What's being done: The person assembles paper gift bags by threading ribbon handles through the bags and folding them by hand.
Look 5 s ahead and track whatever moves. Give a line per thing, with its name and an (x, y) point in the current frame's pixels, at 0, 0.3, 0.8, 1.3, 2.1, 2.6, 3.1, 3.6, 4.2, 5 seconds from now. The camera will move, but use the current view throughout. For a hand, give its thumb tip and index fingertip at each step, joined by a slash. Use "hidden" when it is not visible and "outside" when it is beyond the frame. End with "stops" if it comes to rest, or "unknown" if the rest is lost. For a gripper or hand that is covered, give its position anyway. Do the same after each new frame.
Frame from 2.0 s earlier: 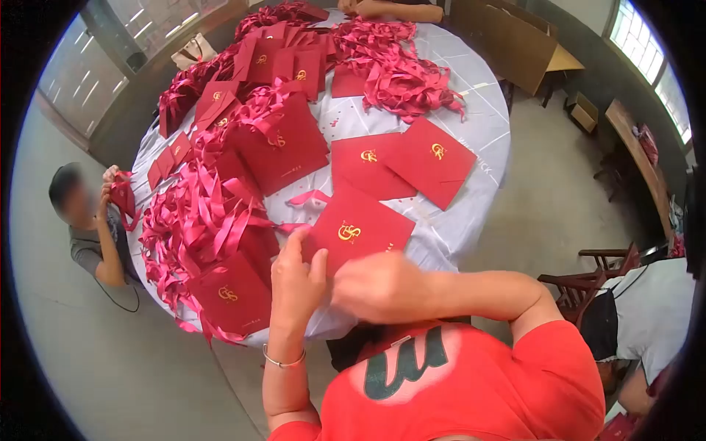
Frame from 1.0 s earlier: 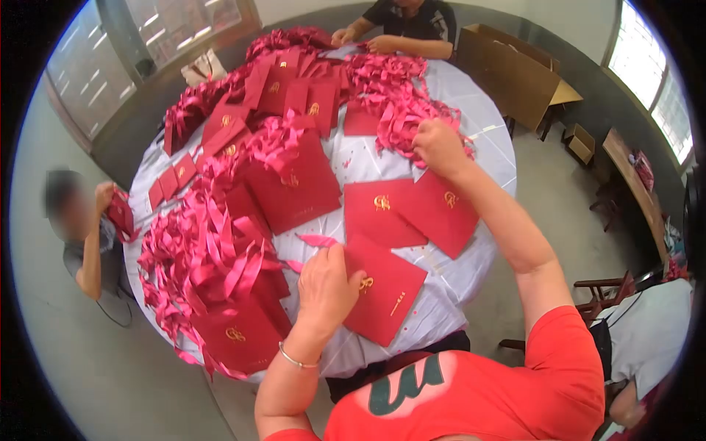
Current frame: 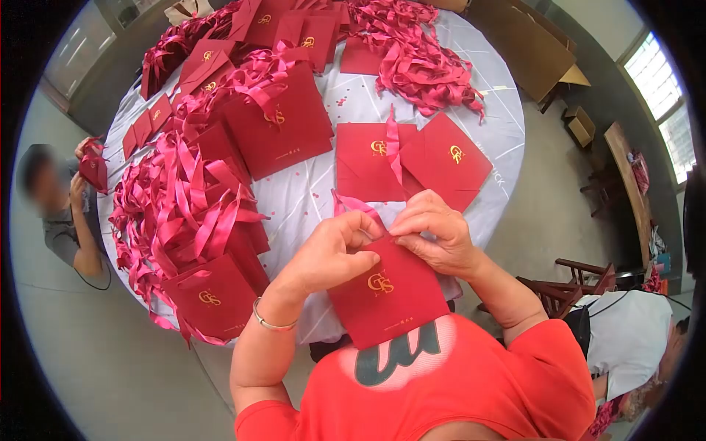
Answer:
pink ribbon handle: (394, 152) (388, 153) (391, 177) (393, 174) (394, 177) (394, 179) (395, 179) (395, 180) (383, 167) (416, 259)
left hand: (376, 259)/(383, 237) (379, 258)/(386, 252) (372, 252)/(380, 253) (370, 251)/(384, 251) (367, 250)/(384, 250) (366, 253)/(381, 255) (366, 254)/(390, 249) (366, 255)/(389, 250) (368, 256)/(388, 250) (389, 258)/(378, 251)
right hand: (397, 237)/(398, 230) (397, 234)/(397, 223) (404, 254)/(403, 248) (406, 254)/(406, 247) (403, 254)/(403, 249) (399, 256)/(397, 249) (410, 256)/(408, 249) (404, 256)/(401, 249) (391, 248)/(393, 238) (391, 257)/(381, 251)

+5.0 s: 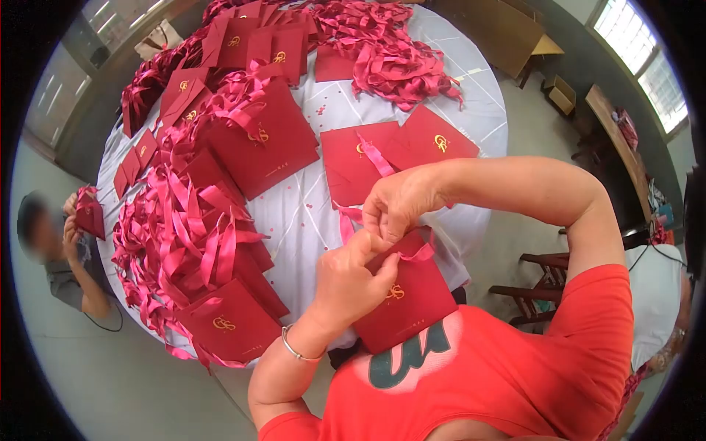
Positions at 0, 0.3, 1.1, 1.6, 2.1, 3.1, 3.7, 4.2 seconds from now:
red paper gift bag with gold logo: (400, 295) (403, 297) (401, 298) (401, 300) (398, 300) (399, 301) (404, 302) (421, 281)
pink ribbon handle: (417, 251) (405, 236) (401, 226) (401, 234) (399, 241) (402, 227) (413, 260) (440, 247)
left hand: (390, 255)/(378, 249) (397, 257)/(384, 250) (394, 257)/(387, 245) (396, 256)/(390, 251) (394, 257)/(389, 249) (393, 254)/(387, 248) (378, 254)/(379, 235) (375, 256)/(383, 248)
right hand: (392, 254)/(382, 249) (361, 191)/(360, 183) (403, 214)/(424, 224) (378, 197)/(390, 183) (356, 199)/(369, 198) (403, 113)/(394, 119) (403, 254)/(405, 246) (426, 228)/(429, 222)

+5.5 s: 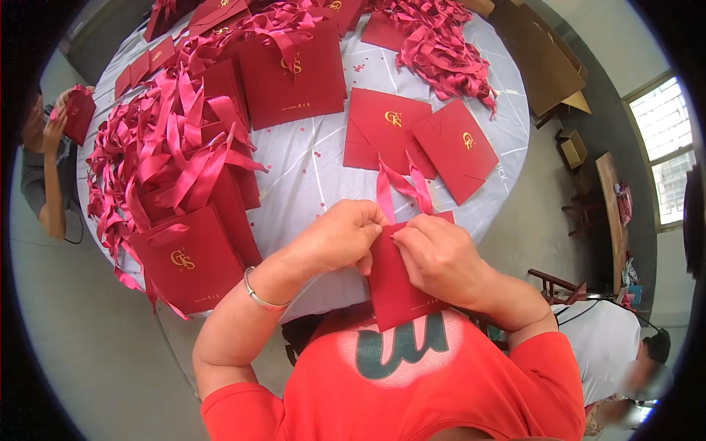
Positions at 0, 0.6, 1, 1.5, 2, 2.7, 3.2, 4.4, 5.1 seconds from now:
red paper gift bag with gold logo: (413, 272) (416, 271) (426, 269) (435, 274) (432, 277) (430, 277) (433, 269) (424, 267) (433, 272)
pink ribbon handle: hidden hidden (450, 236) (429, 278) (427, 276) (427, 277) (427, 256) (424, 275) (434, 284)
left hand: (377, 226)/(386, 235) (377, 229)/(384, 239) (396, 243)/(387, 228) (391, 252)/(404, 246) (395, 269)/(409, 254) (387, 271)/(390, 257) (380, 253)/(385, 245) (394, 273)/(399, 263) (402, 275)/(413, 267)
right hand: (407, 247)/(407, 243) (394, 237)/(398, 225) (397, 227)/(390, 227) (401, 241)/(387, 234) (399, 238)/(379, 213) (419, 237)/(424, 220) (451, 260)/(461, 265) (431, 276)/(450, 278) (393, 237)/(416, 238)

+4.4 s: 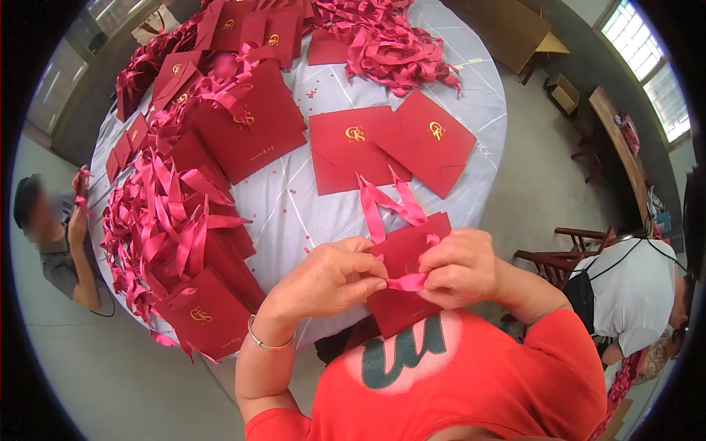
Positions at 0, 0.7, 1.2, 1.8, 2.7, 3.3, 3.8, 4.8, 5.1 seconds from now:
red paper gift bag with gold logo: (408, 275) (421, 276) (426, 275) (425, 278) (422, 281) (422, 290) (426, 292) (241, 140) (241, 140)
pink ribbon handle: (409, 282) (429, 288) (434, 290) (435, 296) (416, 256) (425, 268) (426, 268) (224, 109) (221, 111)
left hand: (381, 287)/(383, 276) (389, 287)/(397, 277) (393, 287)/(397, 280) (392, 290)/(397, 283) (385, 283)/(381, 259) (384, 284)/(370, 276) (382, 275)/(378, 276) (301, 192)/(305, 184) (305, 194)/(300, 182)
right hand: (418, 281)/(432, 282) (374, 253)/(398, 246) (377, 254)/(394, 251) (390, 277)/(399, 270) (342, 182)/(347, 170) (427, 231)/(434, 216) (451, 227)/(450, 224) (259, 91)/(260, 87) (333, 138)/(339, 113)

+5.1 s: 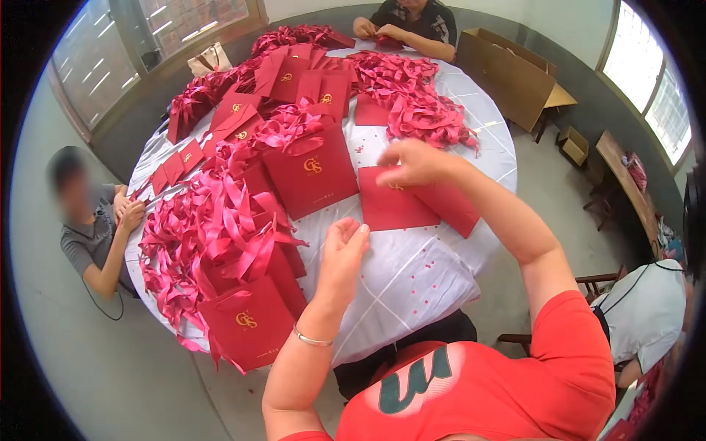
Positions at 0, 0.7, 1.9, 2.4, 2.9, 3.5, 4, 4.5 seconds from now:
red paper gift bag with folded base: (395, 200) (394, 200) (398, 223) (388, 228) (382, 228) (392, 268) (391, 288) (395, 304)
pink ribbon handle: hidden hidden hidden hidden hidden hidden (409, 135) (417, 191)
left hand: (360, 224)/(353, 218) (354, 220)/(349, 214) (378, 231)/(358, 208) (368, 238)/(356, 214) (357, 240)/(345, 209) (382, 231)/(376, 223) (391, 247)/(374, 248) (397, 262)/(383, 265)
right hand: (382, 184)/(386, 167) (389, 221)/(385, 192) (359, 195)/(359, 193) (372, 179)/(368, 173) (404, 213)/(395, 179) (400, 211)/(394, 187) (413, 143)/(421, 142) (433, 240)/(432, 238)

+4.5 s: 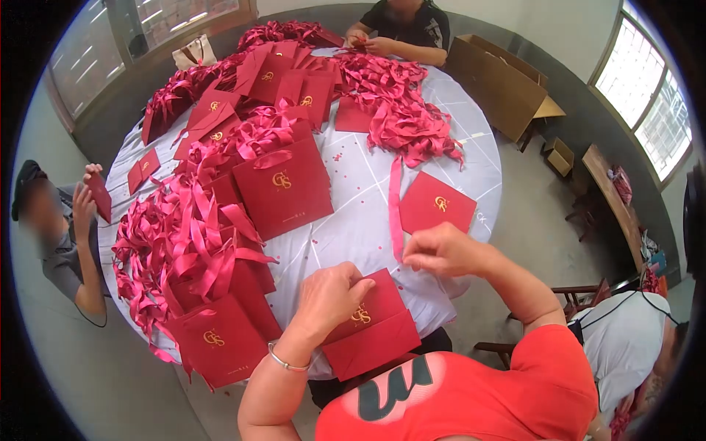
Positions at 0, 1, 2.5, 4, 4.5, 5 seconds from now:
red paper gift bag with folded base: (367, 324) (371, 328) (375, 326) (384, 332) stops
pink ribbon handle: (395, 209) (395, 215) (392, 222) (387, 226) (399, 292) (397, 285)
left hand: (370, 283)/(356, 285) (370, 286)/(360, 289) (366, 286)/(380, 290) (380, 307)/(375, 302) (380, 306)/(377, 299) (379, 300)/(373, 299)
right hand: (410, 262)/(409, 260) (431, 261)/(432, 254) (395, 295)/(394, 289) (386, 294)/(379, 291) (377, 274)/(366, 276) (403, 282)/(397, 266)

